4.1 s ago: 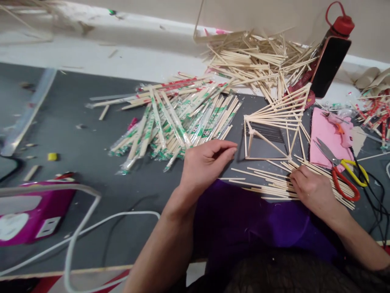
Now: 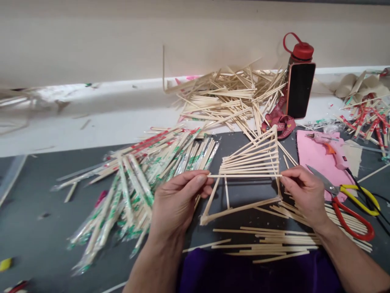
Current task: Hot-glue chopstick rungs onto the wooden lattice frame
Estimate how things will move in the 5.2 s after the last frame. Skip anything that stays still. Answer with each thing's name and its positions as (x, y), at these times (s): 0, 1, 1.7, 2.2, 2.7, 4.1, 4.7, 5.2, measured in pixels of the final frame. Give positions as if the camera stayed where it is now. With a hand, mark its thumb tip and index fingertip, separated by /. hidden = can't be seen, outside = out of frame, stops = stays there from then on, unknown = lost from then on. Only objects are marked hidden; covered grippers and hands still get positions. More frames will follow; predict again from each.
bare wooden chopstick: (245, 176) (245, 177) (246, 186) outside (284, 227) (202, 212) (228, 277) (254, 255)
left hand: (211, 179)/(205, 174) (204, 176)/(206, 175) (191, 186)/(184, 188) unknown
right hand: (284, 177)/(281, 179) (281, 178)/(280, 181) (293, 189)/(293, 187) (309, 276)/(314, 280) (321, 242)/(320, 244) (324, 234)/(321, 225) (286, 267)/(276, 253) (305, 230)/(306, 238)

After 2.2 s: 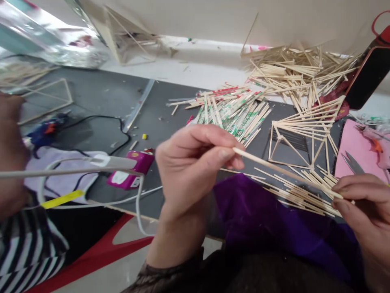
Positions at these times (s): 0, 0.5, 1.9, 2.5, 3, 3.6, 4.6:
bare wooden chopstick: (289, 174) (305, 187) (244, 153) (263, 190) (299, 170) (297, 135) (293, 139)
left hand: (237, 148)/(230, 146) (264, 200)/(267, 187) (232, 162)/(231, 163) (241, 204)/(243, 210) (265, 169)/(264, 164) (265, 121)/(265, 118) (264, 134)/(265, 129)
right hand: (334, 199)/(340, 198) (336, 206)/(334, 209) (340, 204)/(338, 199) (309, 199)/(305, 187) (338, 176)/(338, 179) (331, 150)/(326, 151) (320, 148)/(316, 153)

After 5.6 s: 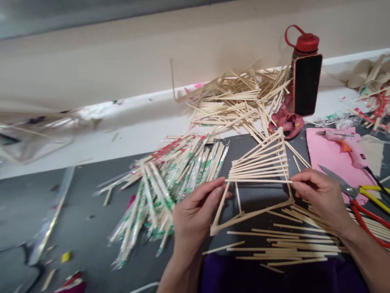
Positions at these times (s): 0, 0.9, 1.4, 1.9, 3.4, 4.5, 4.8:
bare wooden chopstick: (258, 181) (258, 187) (243, 203) outside outside outside outside
left hand: (221, 189)/(221, 181) (221, 189)/(218, 184) (191, 205)/(181, 210) unknown
right hand: (293, 182)/(289, 186) (297, 191)/(292, 190) (299, 205)/(291, 203) unknown

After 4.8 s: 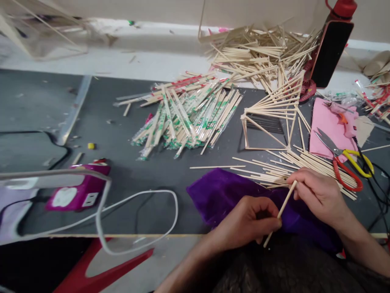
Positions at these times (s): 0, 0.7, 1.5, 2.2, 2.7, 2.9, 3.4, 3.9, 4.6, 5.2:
bare wooden chopstick: (280, 213) (257, 192) (256, 190) (255, 189) (278, 183) (278, 175) (275, 114) (267, 118) (267, 121) (265, 121)
left hand: (281, 226)/(276, 229) (256, 200)/(256, 205) (255, 201)/(256, 205) (254, 201)/(256, 205) (261, 194)/(265, 197) (256, 182)/(261, 182) (214, 96)/(214, 96) (234, 109)/(237, 105) (237, 114)/(241, 113) (238, 115)/(237, 115)
right hand: (298, 181)/(288, 184) (301, 178)/(300, 182) (293, 187)/(293, 189) (288, 183)/(285, 187) (297, 172)/(291, 174) (304, 168)/(298, 173) (315, 131)/(312, 131) (297, 128)/(293, 131) (292, 128)/(288, 132) (292, 126)/(289, 131)

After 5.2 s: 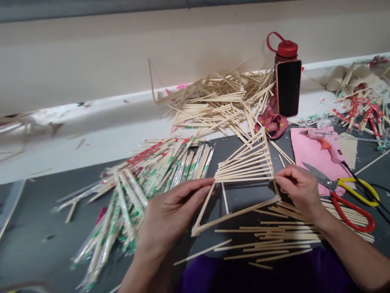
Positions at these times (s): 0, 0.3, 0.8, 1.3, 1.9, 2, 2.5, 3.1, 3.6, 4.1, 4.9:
bare wooden chopstick: (245, 180) (244, 178) (244, 177) (246, 178) (245, 178) (245, 179) (247, 179) (247, 179) (245, 179) (255, 208) (294, 265)
left hand: (211, 187)/(213, 181) (211, 187)/(212, 182) (211, 187)/(212, 182) (212, 187)/(214, 182) (212, 186)/(212, 181) (211, 186)/(212, 181) (211, 185)/(213, 179) (210, 188)/(216, 181) (203, 185)/(203, 174) outside/(315, 270) (326, 261)/(325, 267)
right hand: (278, 177)/(276, 182) (280, 175)/(274, 178) (279, 176)/(274, 178) (279, 177)/(274, 179) (279, 176)/(274, 179) (279, 176)/(275, 178) (279, 177)/(276, 181) (279, 178)/(276, 181) (280, 178)/(277, 181) (307, 201)/(304, 205) (359, 193)/(345, 184)

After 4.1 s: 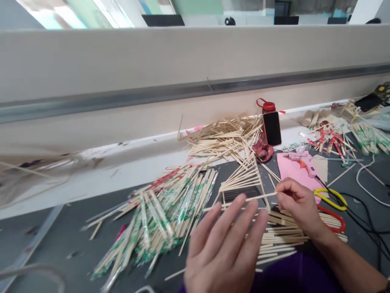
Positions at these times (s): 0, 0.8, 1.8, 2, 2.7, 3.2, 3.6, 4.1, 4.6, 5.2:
bare wooden chopstick: (245, 201) (274, 249) (269, 241) (261, 241) (234, 246) (233, 243) (236, 243) (238, 243) (241, 242) (242, 242)
scissors with red and yellow handles: (323, 203) (311, 194) (355, 165) (350, 180) (287, 221) (277, 223) (277, 224) (278, 226) (280, 224) (285, 224)
left hand: (251, 232)/(271, 218) (298, 244)/(299, 252) (288, 232)/(285, 232) (281, 229)/(278, 230) (245, 236)/(246, 237) (237, 239)/(244, 238) (239, 239)/(247, 237) (242, 240)/(249, 240) (244, 236)/(250, 235) (246, 237)/(254, 239)
right hand: (278, 195)/(276, 198) (332, 200)/(324, 195) (353, 175)/(334, 182) (354, 207)/(324, 195) (284, 256)/(281, 221) (275, 250)/(270, 222) (276, 251)/(271, 225) (276, 248)/(273, 226) (281, 239)/(276, 228) (284, 238)/(280, 231)

